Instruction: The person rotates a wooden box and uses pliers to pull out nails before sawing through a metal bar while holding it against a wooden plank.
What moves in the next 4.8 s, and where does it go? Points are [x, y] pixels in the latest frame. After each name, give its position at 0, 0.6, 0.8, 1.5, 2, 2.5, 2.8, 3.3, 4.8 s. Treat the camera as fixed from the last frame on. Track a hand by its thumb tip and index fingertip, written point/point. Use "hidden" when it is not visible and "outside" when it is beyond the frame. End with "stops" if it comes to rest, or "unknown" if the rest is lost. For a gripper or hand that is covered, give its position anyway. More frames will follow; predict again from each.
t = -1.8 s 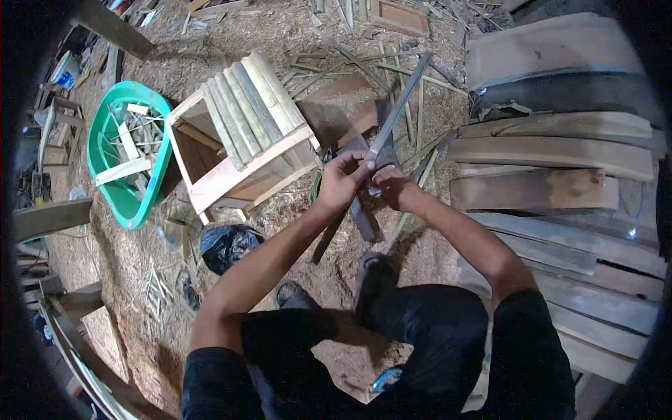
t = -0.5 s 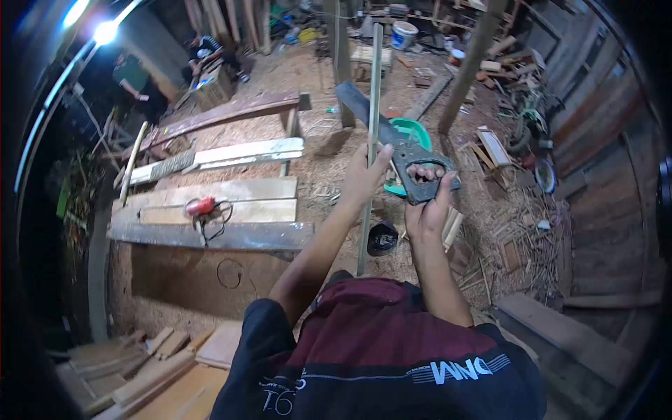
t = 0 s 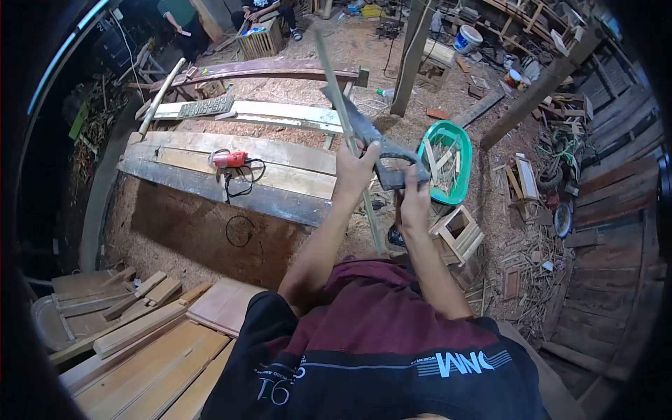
long gray metal bar: [351, 142] [354, 137] [340, 152] [329, 153] stops
hand saw: [374, 141] [374, 150] [385, 157] [350, 162] [345, 165] [345, 165] [347, 166] [345, 164] [343, 161]
left hand: [376, 147]/[364, 148] [364, 145]/[355, 149] [343, 156]/[338, 153] [322, 148]/[314, 143] [317, 149]/[305, 146] [317, 149]/[305, 146] [318, 149]/[305, 146] [318, 149]/[305, 146] [329, 161]/[330, 151]
right hand: [414, 169]/[407, 166] [382, 168]/[383, 167] [399, 178]/[400, 186] [361, 171]/[363, 177] [354, 171]/[358, 177] [354, 172]/[359, 178] [355, 174]/[360, 179] [354, 171]/[360, 177] [351, 167]/[356, 174]

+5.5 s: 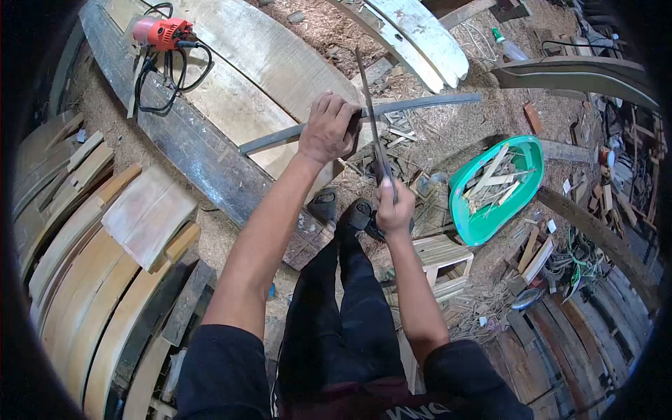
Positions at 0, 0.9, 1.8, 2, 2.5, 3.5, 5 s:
hand saw: [377, 145] [380, 169] [381, 151] [381, 165] [373, 128] [384, 176] [373, 118]
left hand: [353, 123]/[356, 111] [351, 122]/[357, 110] [336, 81]/[309, 59] [336, 82]/[309, 60] [333, 82]/[310, 59] stops
right hand: [384, 181]/[384, 198] [387, 212]/[385, 225] [386, 191]/[387, 205] [388, 205]/[391, 220] [380, 167]/[381, 186] [388, 216]/[389, 228] [383, 165]/[383, 181]

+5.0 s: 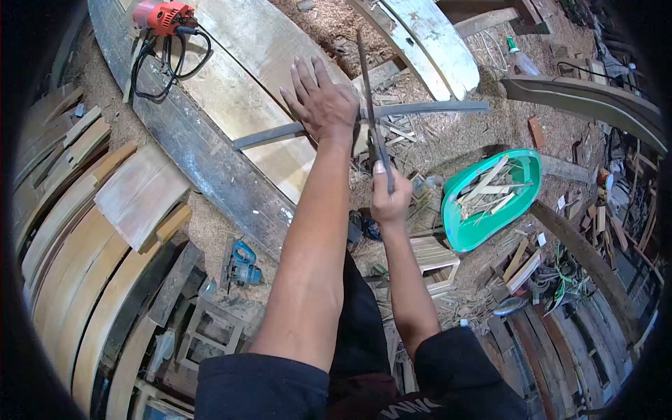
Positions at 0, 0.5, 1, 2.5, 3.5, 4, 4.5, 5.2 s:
hand saw: [373, 126] [374, 141] [377, 177] [371, 128] [378, 173] [383, 190] [383, 187] [373, 152]
right hand: [378, 176]/[376, 192] [377, 184]/[378, 198] [378, 223]/[378, 234] [373, 174]/[372, 187] [380, 217]/[380, 228] [384, 228]/[383, 241] [384, 224]/[382, 237] [376, 192]/[376, 209]

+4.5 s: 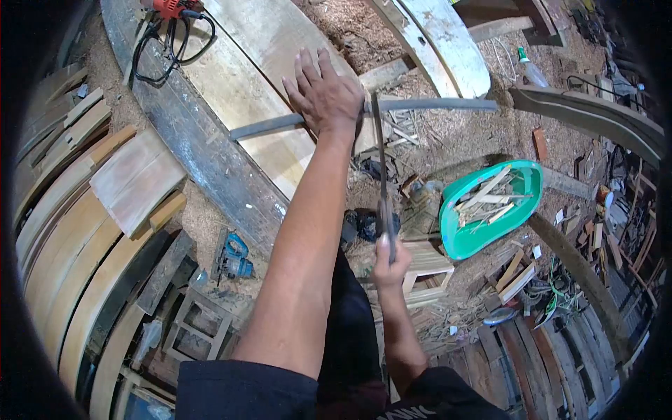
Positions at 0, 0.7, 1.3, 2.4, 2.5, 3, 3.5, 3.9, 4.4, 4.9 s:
long gray metal bar: [365, 107] [365, 106] [362, 85] stops
hand saw: [383, 189] [375, 152] [375, 130] [388, 163] [374, 117] [399, 147] [382, 120] [376, 114] [384, 147] [392, 150]
left hand: [343, 75]/[320, 49] [342, 77]/[321, 50] [327, 53]/[290, 38] stops
right hand: [381, 228]/[379, 241] [376, 194]/[374, 212] [372, 174]/[372, 188] [394, 210]/[391, 235] [384, 163]/[384, 190] [421, 191]/[416, 216] [385, 173]/[390, 190] [377, 163]/[381, 181] [390, 196]/[391, 216] [398, 205]/[395, 225]

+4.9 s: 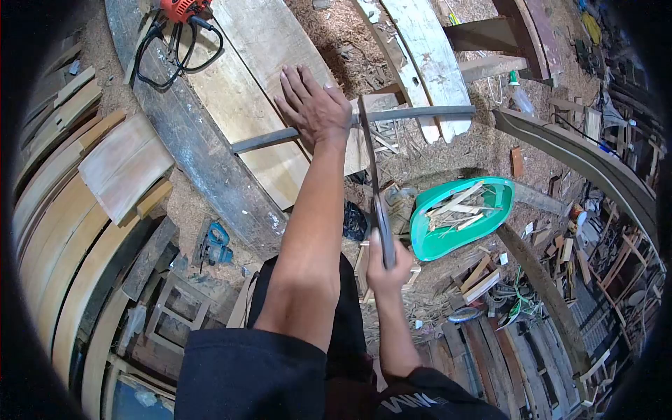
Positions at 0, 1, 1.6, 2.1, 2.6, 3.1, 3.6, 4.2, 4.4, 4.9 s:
hand saw: [375, 187] [369, 151] [373, 162] [367, 133] [374, 183] [369, 156] [365, 134] [375, 178] [370, 146] [375, 183]
right hand: [375, 233]/[371, 246] [370, 197]/[369, 209] [375, 206]/[372, 220] [371, 177]/[375, 194] [372, 227]/[370, 238] [371, 198]/[369, 203] [368, 180]/[369, 191] [372, 221]/[372, 234] [373, 190]/[374, 203] [377, 220]/[376, 235]

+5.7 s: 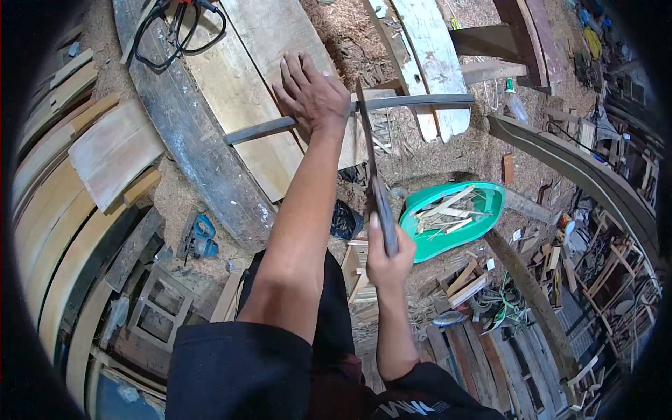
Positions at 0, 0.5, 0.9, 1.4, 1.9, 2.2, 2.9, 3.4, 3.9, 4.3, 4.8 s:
hand saw: [373, 171] [366, 124] [364, 126] [367, 129] [367, 149] [363, 113] [365, 139] [367, 145] [372, 156] [373, 175] [371, 149]
right hand: [371, 215]/[370, 228] [373, 171]/[371, 184] [367, 168]/[364, 173] [370, 176]/[370, 191] [366, 188]/[365, 201] [366, 149]/[367, 164] [368, 177]/[364, 198] [366, 187]/[367, 198] [372, 204]/[372, 215] [372, 218]/[370, 227] [371, 191]/[369, 204]

